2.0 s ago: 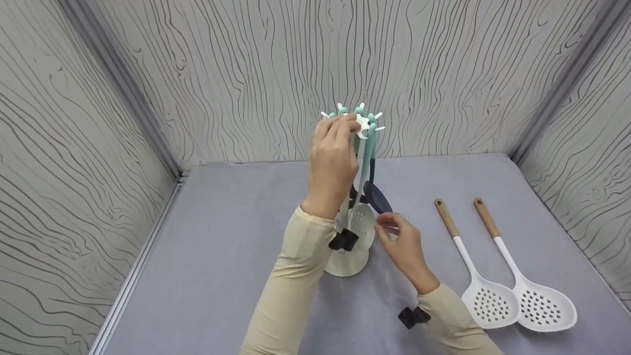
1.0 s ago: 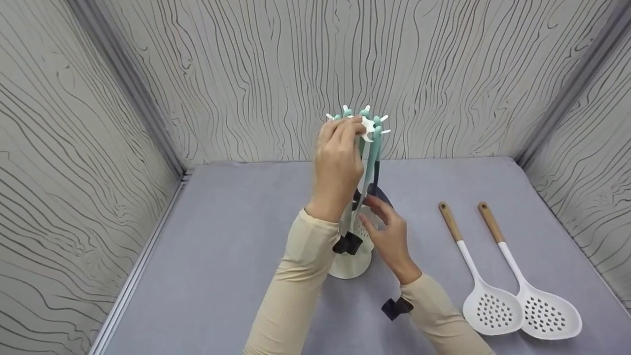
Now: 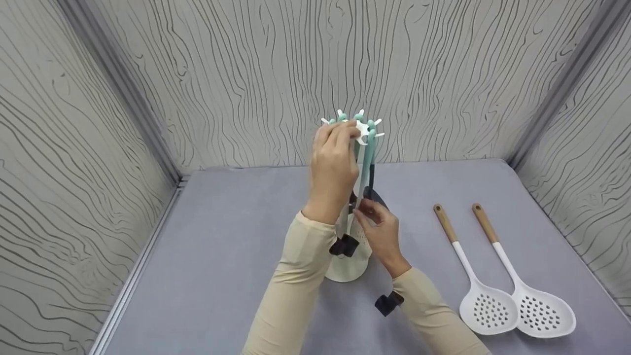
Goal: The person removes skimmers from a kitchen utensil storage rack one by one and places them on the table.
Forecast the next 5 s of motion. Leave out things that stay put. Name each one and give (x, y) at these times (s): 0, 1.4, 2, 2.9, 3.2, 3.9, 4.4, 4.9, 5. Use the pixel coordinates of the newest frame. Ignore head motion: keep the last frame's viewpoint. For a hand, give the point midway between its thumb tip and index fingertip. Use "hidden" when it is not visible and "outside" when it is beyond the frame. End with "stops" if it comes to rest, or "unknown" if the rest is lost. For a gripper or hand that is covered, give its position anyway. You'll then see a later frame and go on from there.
white skimmer with teal handle: (359, 200) (383, 210) (399, 226) (407, 240) (421, 245) (425, 252) (428, 252) stops
right hand: (362, 216) (382, 231) (396, 250) (409, 262) (421, 266) (427, 273) (433, 273) (438, 268) (439, 268)

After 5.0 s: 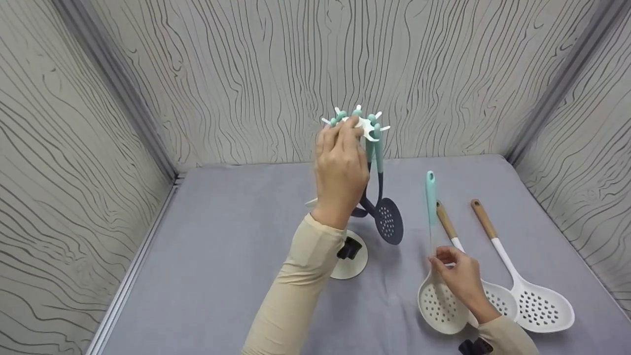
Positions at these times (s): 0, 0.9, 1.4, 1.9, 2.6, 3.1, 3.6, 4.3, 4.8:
white skimmer with teal handle: (432, 247) (432, 250) (433, 250) (427, 249) (425, 253) (426, 254) stops

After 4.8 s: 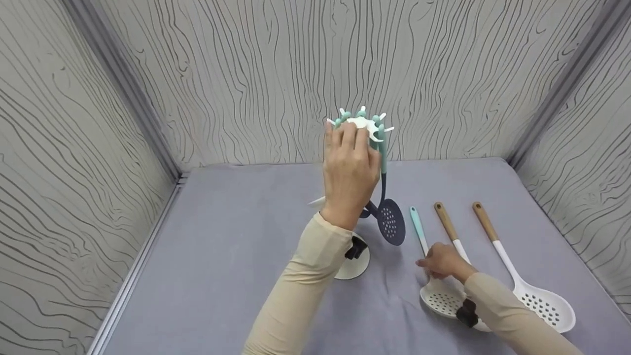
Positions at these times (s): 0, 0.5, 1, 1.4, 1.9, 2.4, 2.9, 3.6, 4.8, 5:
left hand: (373, 149) (383, 147) (381, 144) (378, 145) (375, 144) (378, 138) (373, 126) (366, 141) (361, 148) (362, 148)
right hand: (430, 275) (419, 280) (411, 286) (408, 290) (404, 290) (401, 288) (398, 290) (387, 271) (381, 221) (378, 215)

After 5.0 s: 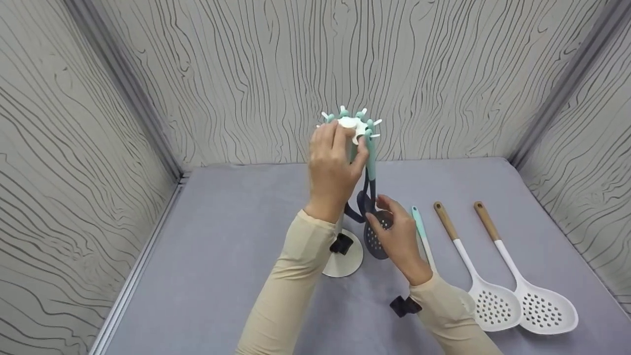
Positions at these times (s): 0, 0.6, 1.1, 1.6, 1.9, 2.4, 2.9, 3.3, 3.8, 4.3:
dark gray skimmer with teal handle: (373, 196) (373, 196) (372, 198) (374, 199) (373, 199) (382, 199) (383, 203) (385, 209) (389, 215) (390, 219)
right hand: (380, 214) (376, 212) (376, 214) (376, 215) (377, 216) (381, 217) (383, 221) (386, 226) (391, 231) (393, 234)

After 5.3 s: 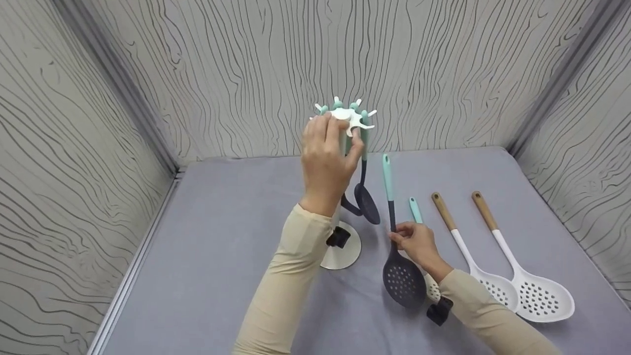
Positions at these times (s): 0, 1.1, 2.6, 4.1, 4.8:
dark gray skimmer with teal handle: (393, 228) (393, 228) (391, 240) stops
right hand: (399, 242) (399, 239) (397, 253) (398, 257) (399, 258)

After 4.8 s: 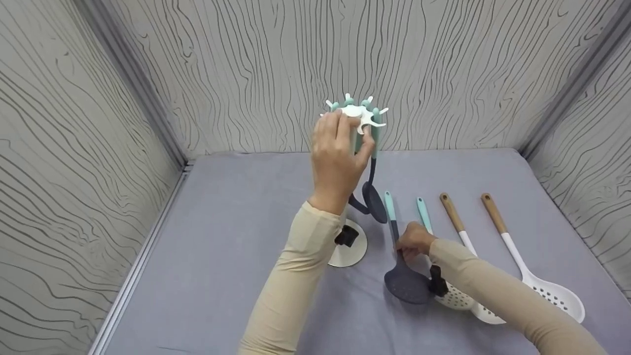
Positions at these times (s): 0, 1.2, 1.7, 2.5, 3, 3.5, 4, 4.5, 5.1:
right hand: (405, 258) (403, 262) (403, 254) (406, 248) (401, 250) (397, 244) (388, 239) (385, 228) (384, 218)

